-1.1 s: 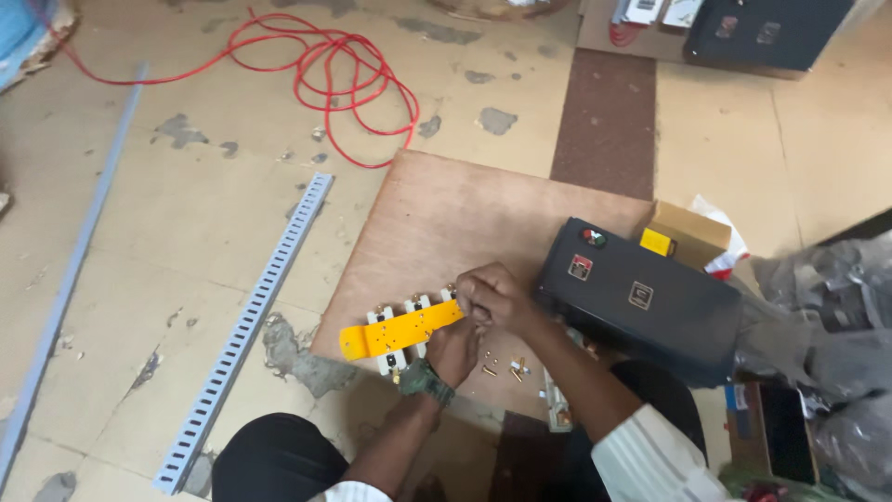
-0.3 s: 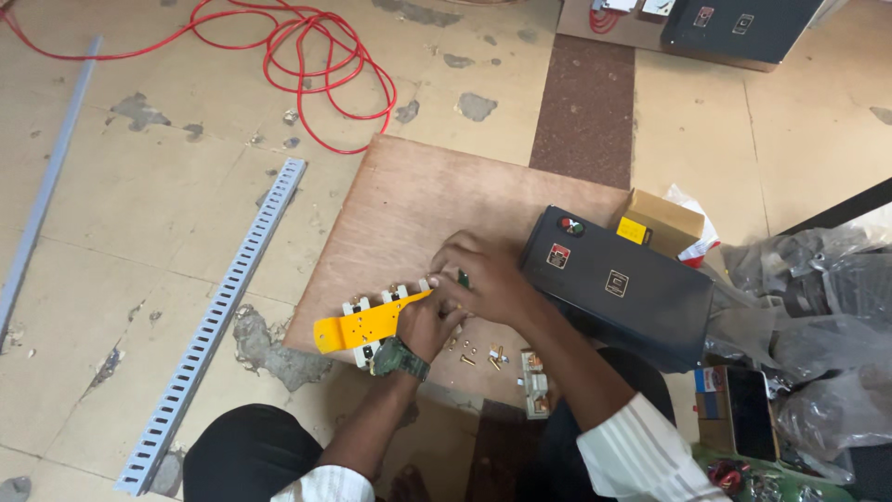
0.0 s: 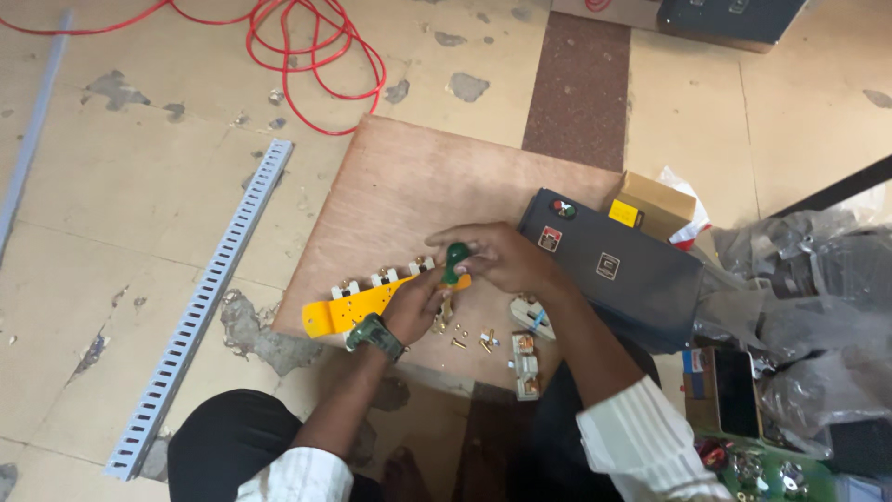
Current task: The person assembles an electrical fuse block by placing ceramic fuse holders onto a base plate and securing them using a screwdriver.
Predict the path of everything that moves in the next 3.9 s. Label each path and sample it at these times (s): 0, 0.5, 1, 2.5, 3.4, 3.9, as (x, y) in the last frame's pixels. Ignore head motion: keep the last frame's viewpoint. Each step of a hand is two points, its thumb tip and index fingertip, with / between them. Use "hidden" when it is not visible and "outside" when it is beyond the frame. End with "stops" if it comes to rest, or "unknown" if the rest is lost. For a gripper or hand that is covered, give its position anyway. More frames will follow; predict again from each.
green-handled screwdriver: (453, 269) (454, 266) (445, 265) (440, 271) (438, 279) (432, 284)
left hand: (449, 289)/(450, 266) (456, 294)/(449, 264) (462, 291)/(452, 277) (449, 299)/(450, 292) (451, 299)/(441, 281) (449, 305)/(442, 282)
right hand: (453, 273)/(433, 243) (444, 283)/(426, 248) (443, 272)/(438, 250) (445, 285)/(441, 274) (429, 302)/(432, 291) (435, 305)/(431, 293)

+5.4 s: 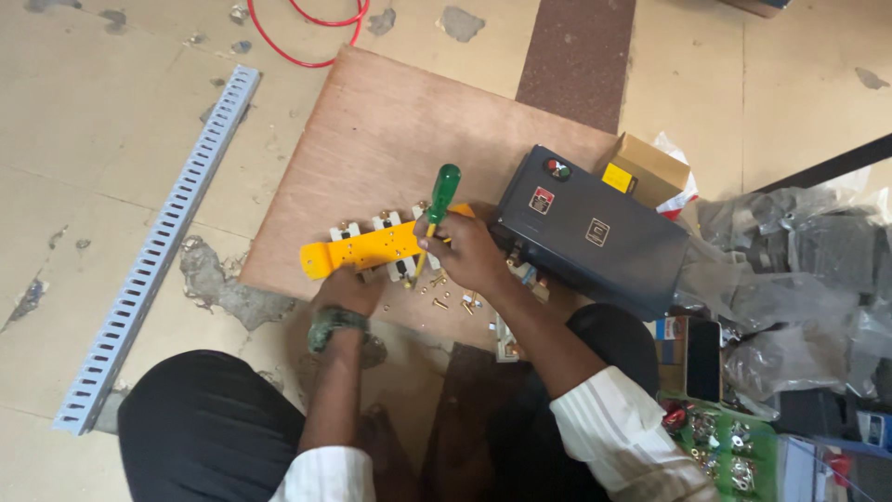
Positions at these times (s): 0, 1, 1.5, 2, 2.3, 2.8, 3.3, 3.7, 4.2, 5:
yellow base plate with ceramic fuse holders: (385, 245) (414, 240) stops
green-handled screwdriver: (435, 218) (374, 211) stops
left hand: (386, 261)/(358, 258) (351, 228)/(338, 229) (350, 236)/(336, 233) (350, 240)/(334, 239) stops
right hand: (418, 240)/(419, 229) (419, 273)/(400, 294) (421, 269)/(408, 292) (435, 270)/(422, 284) (426, 269)/(421, 289) (447, 270)/(432, 280) (415, 274)/(406, 266) (403, 283)/(395, 285) (412, 282)/(399, 288) (383, 297)/(384, 270)

